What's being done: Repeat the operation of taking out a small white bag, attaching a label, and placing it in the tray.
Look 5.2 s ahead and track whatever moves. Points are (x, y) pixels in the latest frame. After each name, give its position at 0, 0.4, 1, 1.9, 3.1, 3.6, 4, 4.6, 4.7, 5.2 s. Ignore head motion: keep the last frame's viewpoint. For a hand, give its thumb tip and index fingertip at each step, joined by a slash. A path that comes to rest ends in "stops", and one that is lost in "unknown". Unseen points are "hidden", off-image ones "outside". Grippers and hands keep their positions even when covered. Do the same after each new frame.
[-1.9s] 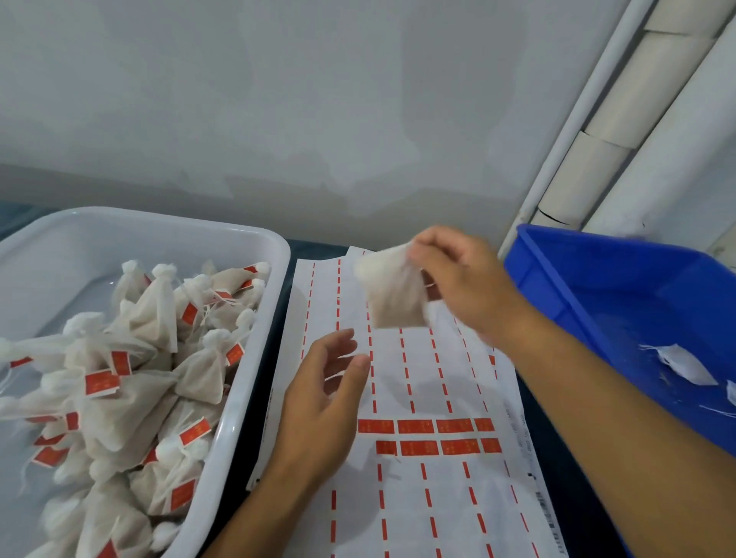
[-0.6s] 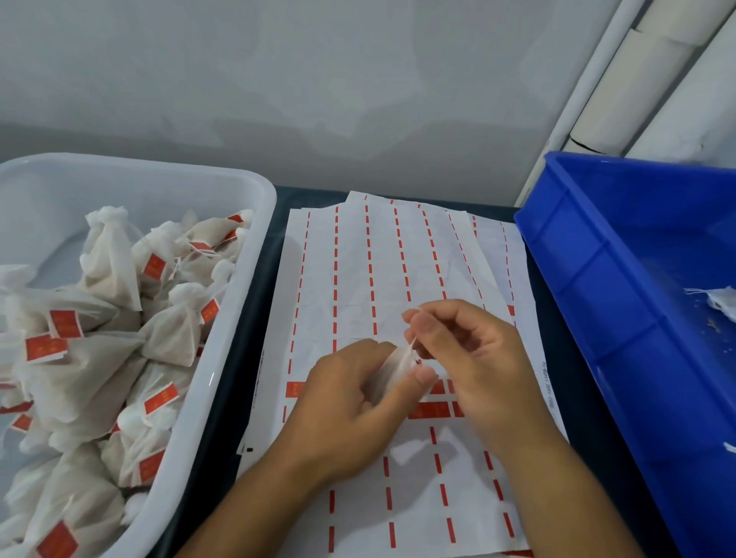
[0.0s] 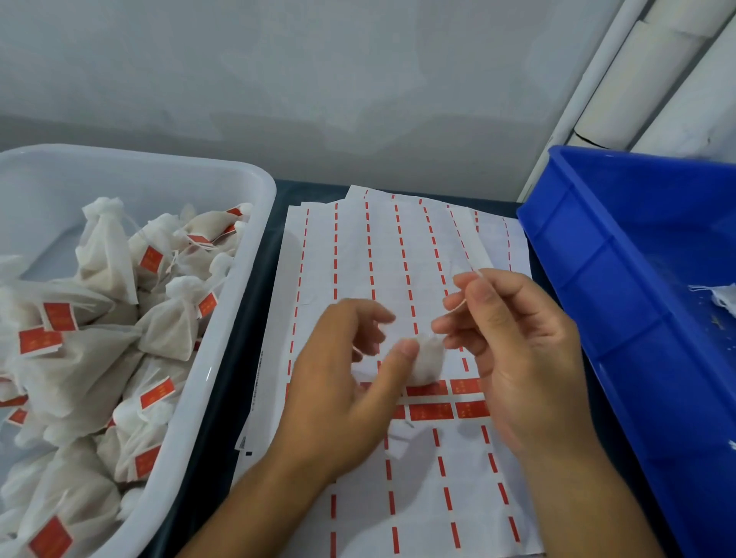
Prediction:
small white drawstring bag: (423, 361) (384, 373) (351, 309) hidden (382, 381) (400, 372) (400, 387) (417, 366) (421, 369) (423, 374)
left hand: (415, 345)/(405, 333) (379, 315)/(427, 347) (338, 308)/(364, 342) (414, 363)/(437, 399) (369, 332)/(400, 361) (387, 355)/(402, 386) (390, 349)/(410, 368) (403, 342)/(410, 334) (399, 337)/(404, 333) (397, 331)/(404, 343)
right hand: (481, 288)/(457, 280) (410, 331)/(395, 332) (375, 357)/(367, 362) (397, 348)/(385, 345) (397, 388)/(374, 354) (395, 373)/(379, 339) (403, 363)/(385, 338) (414, 321)/(405, 327) (413, 319)/(401, 330) (419, 326)/(382, 338)

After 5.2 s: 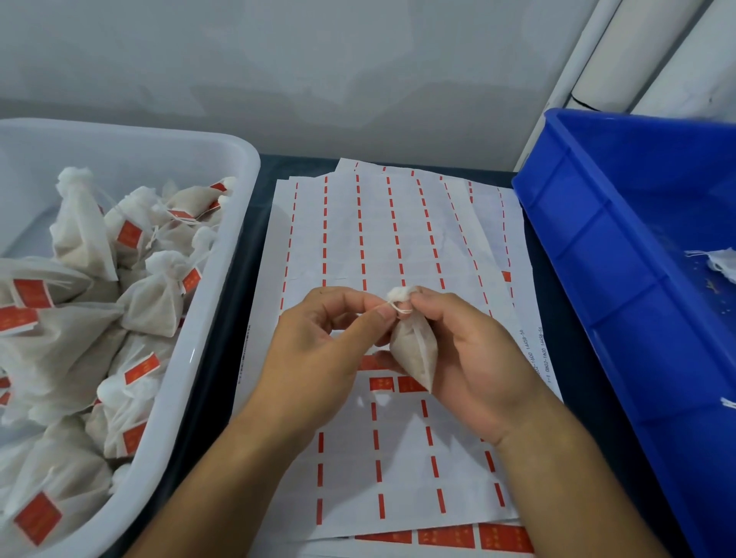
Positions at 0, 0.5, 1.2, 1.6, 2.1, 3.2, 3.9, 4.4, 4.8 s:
small white drawstring bag: (414, 342) (413, 341) (397, 338) (382, 345) (392, 339) (420, 316) stops
red sticker label: hidden hidden hidden hidden hidden (499, 389) (499, 389) (499, 389) (470, 359)
left hand: (387, 301)/(395, 312) (386, 303)/(388, 305) (374, 295)/(377, 315) (342, 283)/(363, 299) (313, 258)/(335, 274) (409, 383)/(402, 347) (420, 352)/(414, 338) (499, 372)/(453, 374) (480, 367)/(443, 376)
right hand: (410, 296)/(374, 310) (402, 294)/(380, 315) (394, 293)/(386, 306) (375, 312)/(386, 315) (361, 337)/(374, 308) (494, 292)/(500, 286) (492, 354)/(487, 318) (482, 352)/(473, 339) (486, 352)/(468, 344)

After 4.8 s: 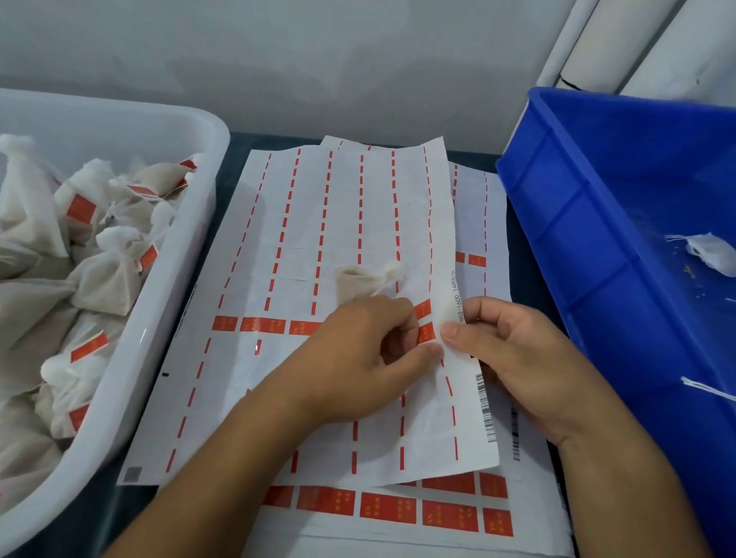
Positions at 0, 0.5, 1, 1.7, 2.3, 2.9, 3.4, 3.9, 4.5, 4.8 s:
small white drawstring bag: (363, 283) (363, 283) (363, 283) (363, 283) (363, 283) (363, 283) (363, 283) (355, 297) (345, 314) (340, 323)
red sticker label: (423, 334) (427, 341) (431, 348) (434, 341) (401, 331) (405, 295) (394, 275) (467, 219) (438, 225) (413, 237)
left hand: (446, 346)/(410, 355) (440, 337)/(431, 356) (457, 357)/(434, 363) (453, 344)/(433, 353) (431, 326)/(422, 331) (412, 309)/(403, 304) (402, 284)/(395, 285) (423, 260)/(421, 231) (371, 278)/(379, 278) (352, 283)/(397, 288)
right hand: (451, 330)/(435, 323) (448, 328)/(439, 330) (447, 332)/(441, 304) (449, 327)/(446, 308) (460, 326)/(459, 305) (436, 296)/(437, 263) (411, 284)/(408, 289) (482, 243)/(489, 242) (457, 249)/(463, 248) (437, 254)/(445, 243)

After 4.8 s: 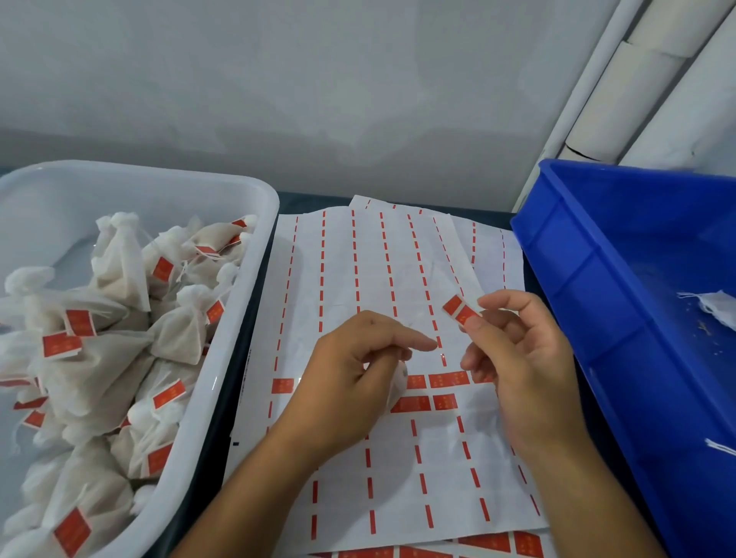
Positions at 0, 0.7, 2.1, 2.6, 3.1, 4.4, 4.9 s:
small white drawstring bag: (396, 382) (394, 412) (403, 396) (408, 399) (400, 403) (215, 206) (226, 225)
red sticker label: (459, 309) (409, 346) (421, 332) (426, 325) (426, 322) hidden (256, 208)
left hand: (391, 338)/(435, 346) (417, 360)/(431, 325) (430, 360)/(406, 281) (433, 335)/(424, 330) (419, 336)/(418, 336) (377, 344)/(366, 313) (375, 346)/(350, 301)
right hand: (468, 314)/(476, 306) (424, 348)/(438, 335) (445, 324)/(445, 321) (445, 326)/(456, 317) (432, 329)/(430, 306) (189, 134)/(189, 142) (528, 132)/(526, 116)

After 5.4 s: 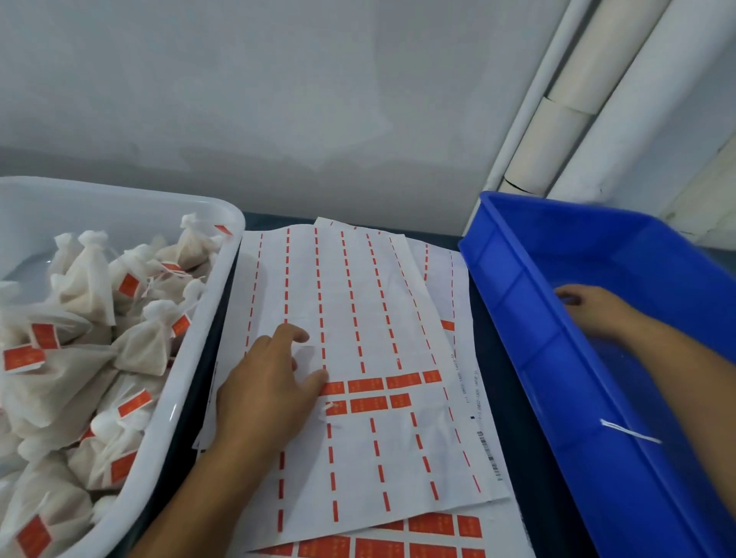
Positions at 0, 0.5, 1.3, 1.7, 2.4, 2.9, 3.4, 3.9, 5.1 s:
small white drawstring bag: hidden (554, 288) (548, 127) (325, 286) (337, 336) (357, 369) (356, 371) (363, 365) (324, 331)
left hand: (339, 367)/(309, 330) (334, 365)/(308, 329) (334, 340)/(316, 310) (290, 304)/(326, 309) (325, 320)/(330, 330) (368, 344)/(367, 339) (385, 376)/(368, 365) (384, 375)/(376, 342) (318, 328)/(329, 350)
right hand: (542, 308)/(545, 301) (550, 292)/(554, 305) (561, 128)/(548, 123) (341, 269)/(331, 269) (357, 326)/(352, 328) (393, 319)/(374, 326) (410, 309)/(397, 313) (418, 303)/(401, 308) (347, 354)/(340, 364)

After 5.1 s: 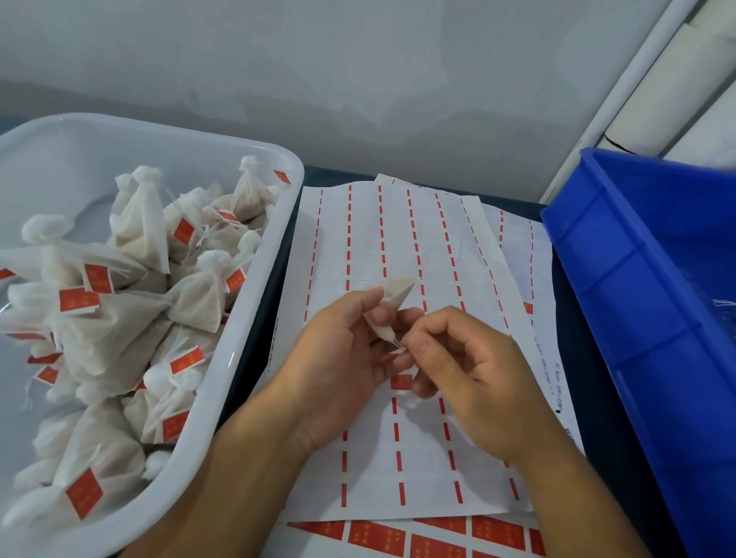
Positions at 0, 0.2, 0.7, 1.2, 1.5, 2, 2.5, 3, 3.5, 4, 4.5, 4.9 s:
small white drawstring bag: (391, 301) (386, 296) (424, 343) (444, 369) (441, 359) (419, 372) (436, 363) (441, 357) (452, 358) (447, 353) (445, 360) (452, 357)
left hand: (381, 297)/(395, 324) (372, 296)/(381, 344) (446, 360)/(414, 387) (428, 344)/(440, 388) (414, 309)/(417, 360) (406, 310)/(419, 365) (407, 334)/(415, 359) (439, 345)/(447, 342) (448, 344)/(450, 332) (428, 316)/(434, 322) (431, 318)/(418, 312) (440, 335)/(436, 315)
right hand: (418, 332)/(407, 341) (449, 306)/(435, 319) (427, 331)/(425, 352) (448, 318)/(429, 332) (433, 338)/(445, 323) (420, 360)/(406, 339) (425, 361)/(409, 327) (445, 324)/(432, 319) (460, 314)/(440, 315) (445, 306)/(420, 314) (449, 311)/(416, 309) (449, 303)/(420, 311)

